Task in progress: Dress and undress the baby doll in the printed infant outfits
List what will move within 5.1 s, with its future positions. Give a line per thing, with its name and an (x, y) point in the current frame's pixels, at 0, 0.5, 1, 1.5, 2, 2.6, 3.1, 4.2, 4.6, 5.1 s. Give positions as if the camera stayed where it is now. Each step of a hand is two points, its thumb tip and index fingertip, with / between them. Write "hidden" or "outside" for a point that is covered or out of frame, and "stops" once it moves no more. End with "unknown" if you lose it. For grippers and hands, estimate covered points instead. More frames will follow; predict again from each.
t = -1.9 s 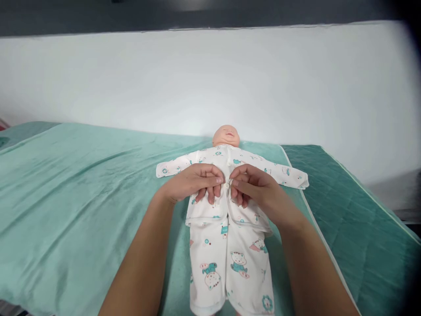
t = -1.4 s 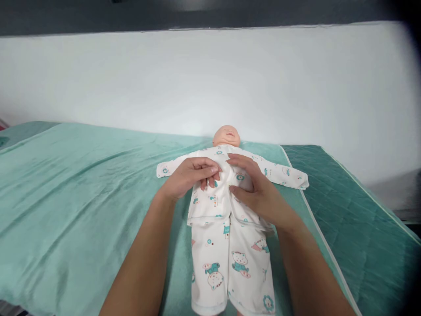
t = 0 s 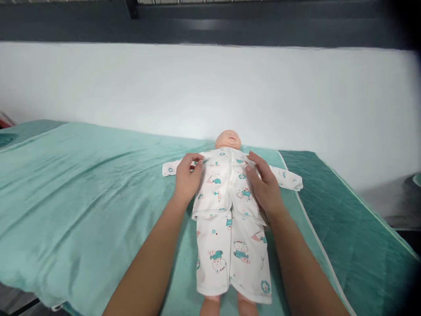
left hand: (200, 162)/(204, 159) (165, 176)/(167, 162) (157, 169)/(162, 158) (160, 175)/(163, 160) (163, 172)/(166, 163) (158, 174)/(163, 163) (161, 174)/(162, 161) unknown
right hand: (250, 167)/(248, 156) (283, 191)/(289, 178) (293, 195)/(296, 184) (298, 196)/(299, 184) (300, 196)/(304, 183) (300, 196)/(302, 185) (239, 312)/(234, 295) (231, 312)/(226, 304) (233, 315)/(231, 314) (264, 307)/(265, 283)

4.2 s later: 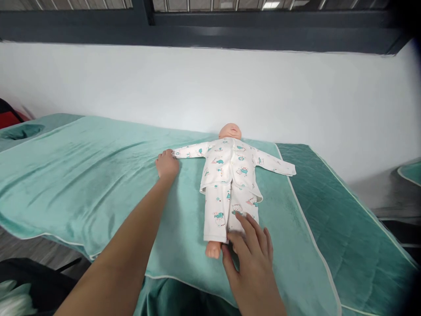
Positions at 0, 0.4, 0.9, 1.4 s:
right hand: (228, 245)/(225, 240) (230, 244)/(228, 244) (252, 247)/(254, 233) (261, 251)/(261, 248)

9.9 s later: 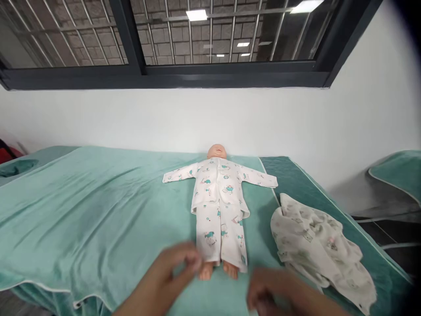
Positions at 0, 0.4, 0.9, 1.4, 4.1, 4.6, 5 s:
left hand: (203, 236)/(209, 241) (216, 159)/(220, 156) (215, 161)/(220, 158) stops
right hand: (245, 258)/(240, 263) (224, 163)/(222, 158) (221, 166)/(219, 160) (221, 166)/(218, 161) (236, 153)/(231, 151) (217, 166)/(216, 159) (217, 166)/(216, 162)

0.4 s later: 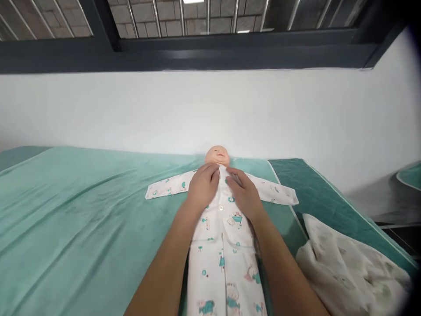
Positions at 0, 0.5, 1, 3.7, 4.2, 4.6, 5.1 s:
right hand: (229, 177)/(226, 169) (225, 180)/(222, 171) (224, 180)/(220, 172) (253, 171)/(244, 166) (219, 182)/(218, 169) (219, 182)/(217, 174) (229, 178)/(227, 175)

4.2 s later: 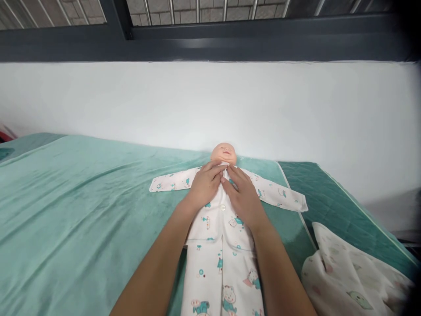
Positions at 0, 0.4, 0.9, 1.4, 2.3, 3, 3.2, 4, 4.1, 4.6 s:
left hand: (220, 173)/(229, 166) (220, 171)/(229, 166) (222, 172)/(232, 168) (223, 181)/(227, 182) (223, 185)/(228, 185) (222, 185)/(223, 190) (223, 202)/(223, 204) (224, 205)/(227, 208) stops
right hand: (224, 179)/(224, 166) (224, 179)/(223, 170) (235, 176)/(233, 173) (234, 187)/(231, 188) (231, 189)/(226, 189) (237, 185)/(235, 194) (232, 196)/(231, 203) (229, 207)/(227, 208) stops

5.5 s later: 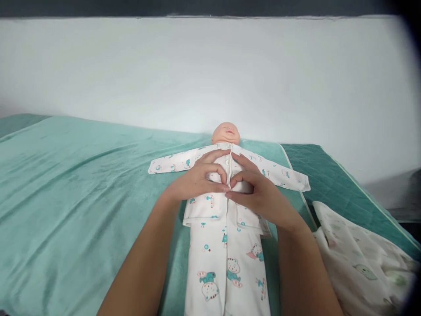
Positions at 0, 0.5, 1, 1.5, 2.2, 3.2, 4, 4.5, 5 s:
white printed button-up baby shirt: (228, 184) (188, 198) (185, 188) (186, 196) (188, 193) (189, 188) (197, 188) (193, 191) (261, 181)
baby doll: (226, 134) (226, 134) (226, 134) (226, 134) (226, 134) (225, 137) (246, 130) (227, 133) (224, 132)
white bear-print baby romper: (226, 266) (226, 266) (226, 266) (226, 266) (226, 266) (227, 234) (239, 239) (230, 234) (228, 227)
left hand: (231, 189)/(227, 187) (199, 151)/(197, 151) (184, 154)/(184, 158) (197, 156)/(202, 148) (187, 156)/(195, 149) (180, 155)/(182, 151) (175, 159)/(183, 150) (186, 159)/(187, 152) (190, 158)/(199, 144)
right hand: (228, 194)/(231, 190) (258, 164)/(260, 159) (266, 167)/(265, 163) (253, 160)/(248, 151) (261, 158)/(255, 158) (198, 164)/(196, 156) (208, 149)/(203, 145) (224, 146)/(220, 141) (272, 168)/(272, 156)

